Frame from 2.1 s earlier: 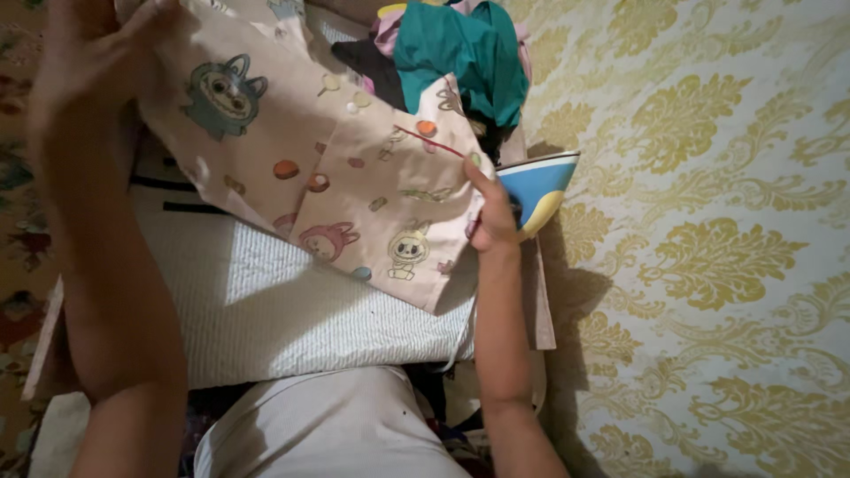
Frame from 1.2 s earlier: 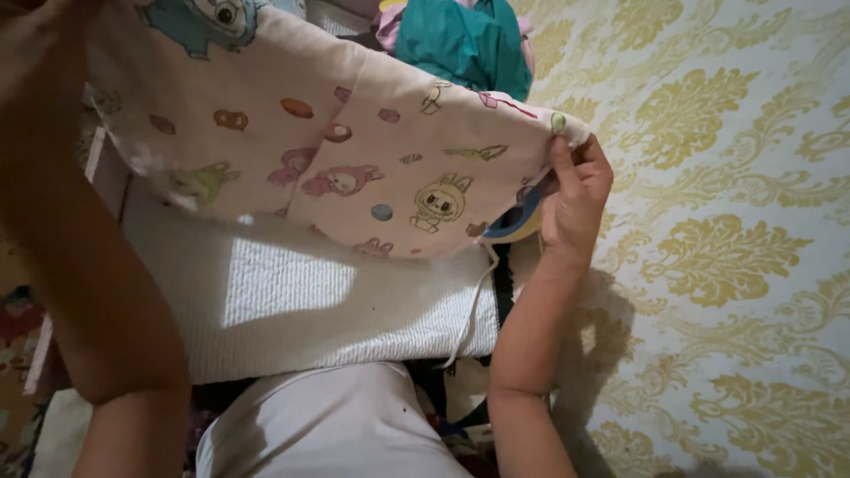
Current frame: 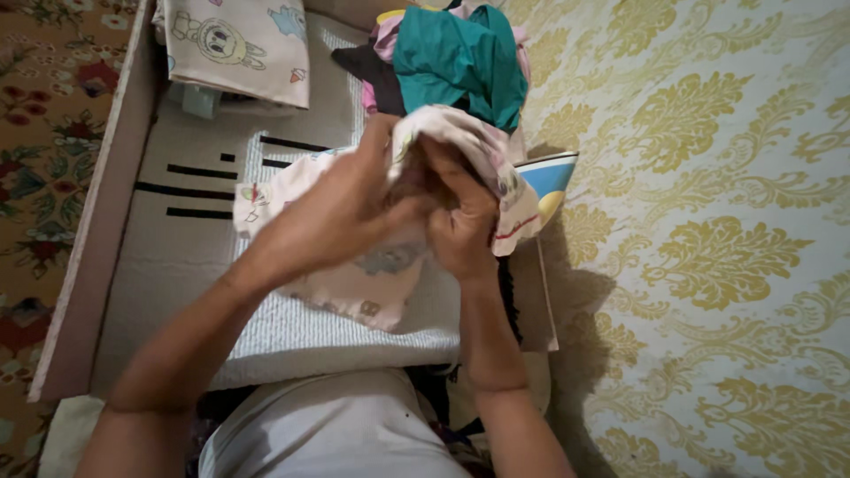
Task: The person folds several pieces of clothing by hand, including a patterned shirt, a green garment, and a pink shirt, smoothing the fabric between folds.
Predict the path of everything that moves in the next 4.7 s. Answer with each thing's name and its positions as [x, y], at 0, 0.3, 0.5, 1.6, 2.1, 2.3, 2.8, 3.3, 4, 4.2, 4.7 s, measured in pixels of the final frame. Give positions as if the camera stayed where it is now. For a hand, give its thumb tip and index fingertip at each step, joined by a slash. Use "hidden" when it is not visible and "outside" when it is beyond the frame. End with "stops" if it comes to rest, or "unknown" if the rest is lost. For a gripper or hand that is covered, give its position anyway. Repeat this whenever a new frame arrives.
pale pink cartoon-print shirt with red piping: [398, 232] [485, 199] [495, 217] [287, 174] [312, 192] [305, 198] [314, 208] [310, 209] [303, 203] [306, 210] [306, 210]
left hand: [426, 200]/[409, 136] [394, 232]/[425, 197] [365, 276]/[414, 245] [287, 313]/[305, 276] [326, 366]/[345, 307] [255, 263]/[229, 227] [194, 275]/[164, 250] [255, 230]/[203, 163] [340, 204]/[338, 210] [423, 368]/[451, 333] [434, 353]/[434, 339]
right hand: [423, 181]/[427, 141] [462, 175]/[482, 141] [480, 179]/[501, 141] [387, 225]/[384, 221] [432, 241]/[435, 190] [392, 288]/[403, 239] [447, 297]/[433, 274] [400, 186]/[421, 130] [507, 129]/[497, 119] [508, 117]/[504, 105] [457, 124]/[467, 121]

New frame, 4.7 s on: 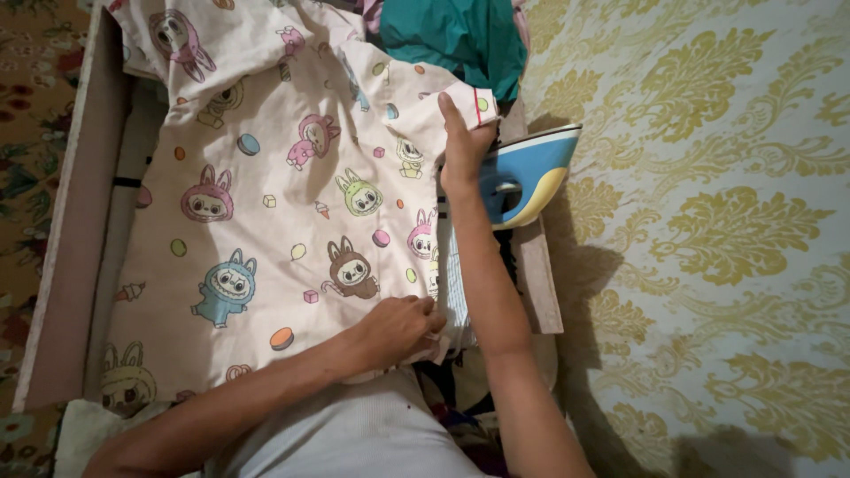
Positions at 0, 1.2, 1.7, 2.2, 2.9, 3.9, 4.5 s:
pale pink cartoon-print shirt with red piping: [292, 202] [274, 207] [274, 206] [263, 200] [267, 202] [322, 189] [320, 189]
left hand: [434, 343]/[433, 329] [347, 342]/[361, 335] [367, 325]/[348, 298] [340, 352]/[328, 334] [342, 355]/[324, 299] [406, 335]/[403, 292] [236, 299]/[178, 272]
right hand: [448, 100]/[459, 96] [364, 80]/[380, 47] [369, 77]/[385, 32] unknown

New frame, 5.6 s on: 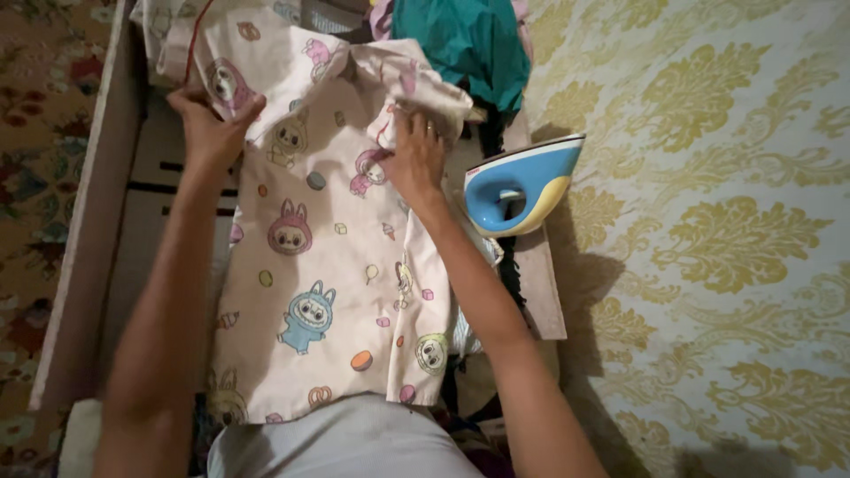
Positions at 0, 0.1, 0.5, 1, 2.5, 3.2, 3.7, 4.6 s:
pale pink cartoon-print shirt with red piping: [332, 219] [331, 219] [315, 208] [319, 209] [322, 207] [314, 186] [318, 202] [323, 211]
left hand: [261, 98]/[196, 79] [252, 100]/[194, 84] [208, 65]/[155, 34] [370, 201]/[328, 171] [387, 136]/[348, 114] [351, 114]/[343, 76] [401, 210]/[353, 172] [405, 382]/[419, 356]
right hand: [390, 144]/[395, 106] [398, 131]/[408, 105] [356, 109]/[377, 71] [419, 85]/[429, 72] [433, 52]/[456, 38] [426, 27]/[446, 17] [417, 64]/[435, 55] [394, 125]/[400, 118]

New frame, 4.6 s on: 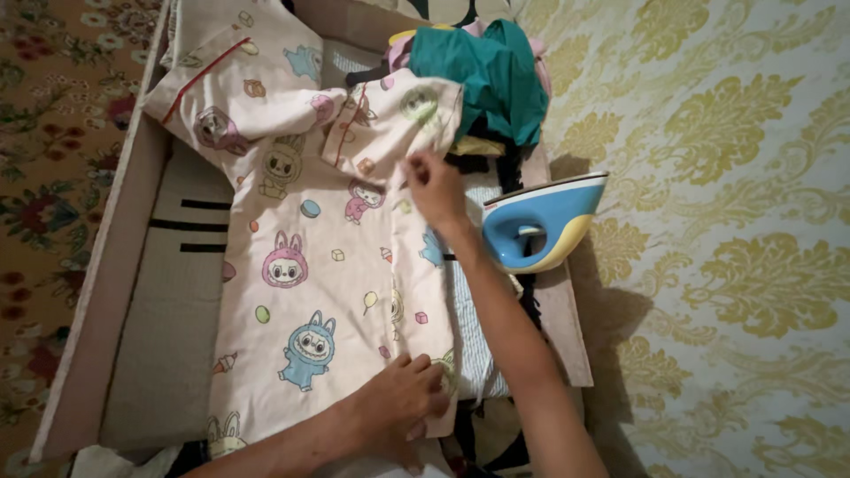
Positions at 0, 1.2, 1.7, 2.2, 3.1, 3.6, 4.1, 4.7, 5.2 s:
left hand: [416, 438]/[431, 408] [365, 137]/[347, 108] [390, 183]/[404, 174] [352, 150]/[343, 141] [229, 120]/[198, 104] [216, 118]/[168, 105] [204, 117]/[180, 100] [209, 111]/[178, 110] [200, 105]/[162, 85]
right hand: [406, 164]/[412, 157] [398, 161]/[395, 117] [395, 138]/[425, 102] [404, 123]/[424, 85] [353, 189]/[378, 141] [356, 190]/[378, 144] stops

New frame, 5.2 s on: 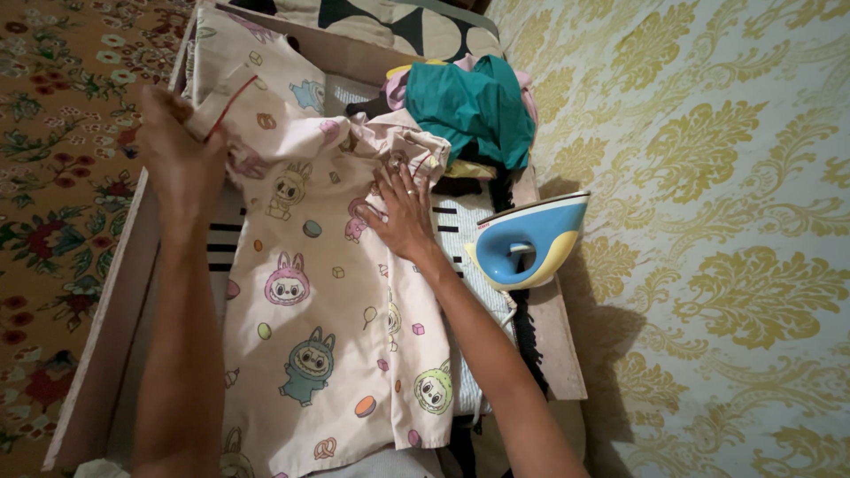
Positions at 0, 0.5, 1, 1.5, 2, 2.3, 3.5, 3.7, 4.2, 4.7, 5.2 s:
pale pink cartoon-print shirt with red piping: [336, 268] [345, 283] [348, 280] [380, 278] [377, 287] [380, 281] [377, 286] [378, 282] [380, 278] [381, 267] [377, 277]
left hand: [219, 130]/[187, 112] [361, 175]/[340, 129] [267, 329]/[263, 303] [348, 427]/[372, 360] [331, 185]/[330, 157] [352, 137]/[352, 125] [382, 177]/[375, 145] [383, 170]/[377, 134] [369, 265]/[353, 214] [334, 456]/[364, 385] [317, 427]/[353, 408]
right hand: [363, 209]/[380, 168] [335, 138]/[334, 146] [371, 109]/[368, 100] [408, 125]/[405, 87] [396, 147]/[418, 104] [403, 150]/[420, 106] [413, 170]/[414, 122] [399, 171]/[384, 123] [370, 280]/[384, 226] [444, 448]/[405, 360] [442, 415]/[414, 400]

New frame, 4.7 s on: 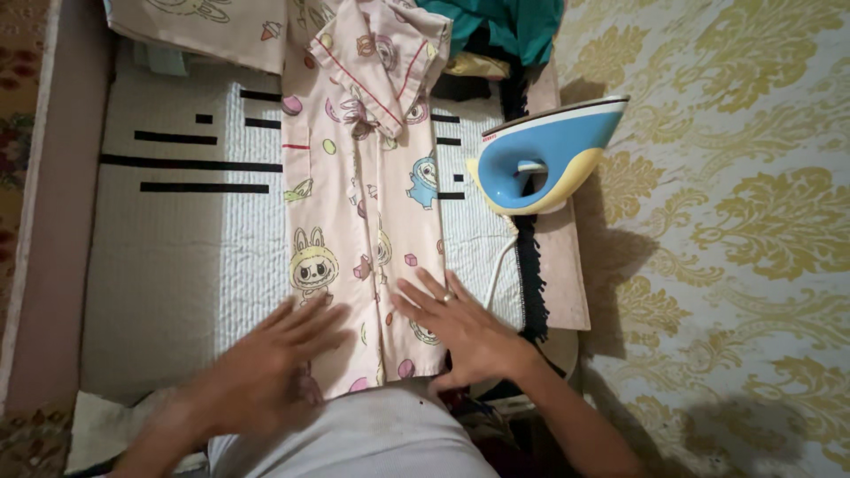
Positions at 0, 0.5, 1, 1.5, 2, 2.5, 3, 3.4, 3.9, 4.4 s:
pale pink cartoon-print shirt with red piping: [365, 193] [360, 205] [356, 263] [355, 197] stops
left hand: [320, 397]/[349, 326] [299, 370]/[336, 351] [277, 417]/[317, 398] [302, 123]/[282, 121] [285, 139]/[282, 155] [280, 124]/[289, 140] [271, 113]/[271, 124] [278, 117]/[282, 131] [271, 109]/[286, 123] [280, 110]/[282, 126]
right hand: [437, 384]/[395, 296] [437, 349]/[406, 337] [438, 404]/[442, 349] [428, 159]/[440, 140] [431, 164]/[450, 145] [440, 166]/[448, 155] [440, 161]/[453, 151] [446, 153]/[445, 143] [444, 140]/[439, 136] [441, 141]/[448, 137]

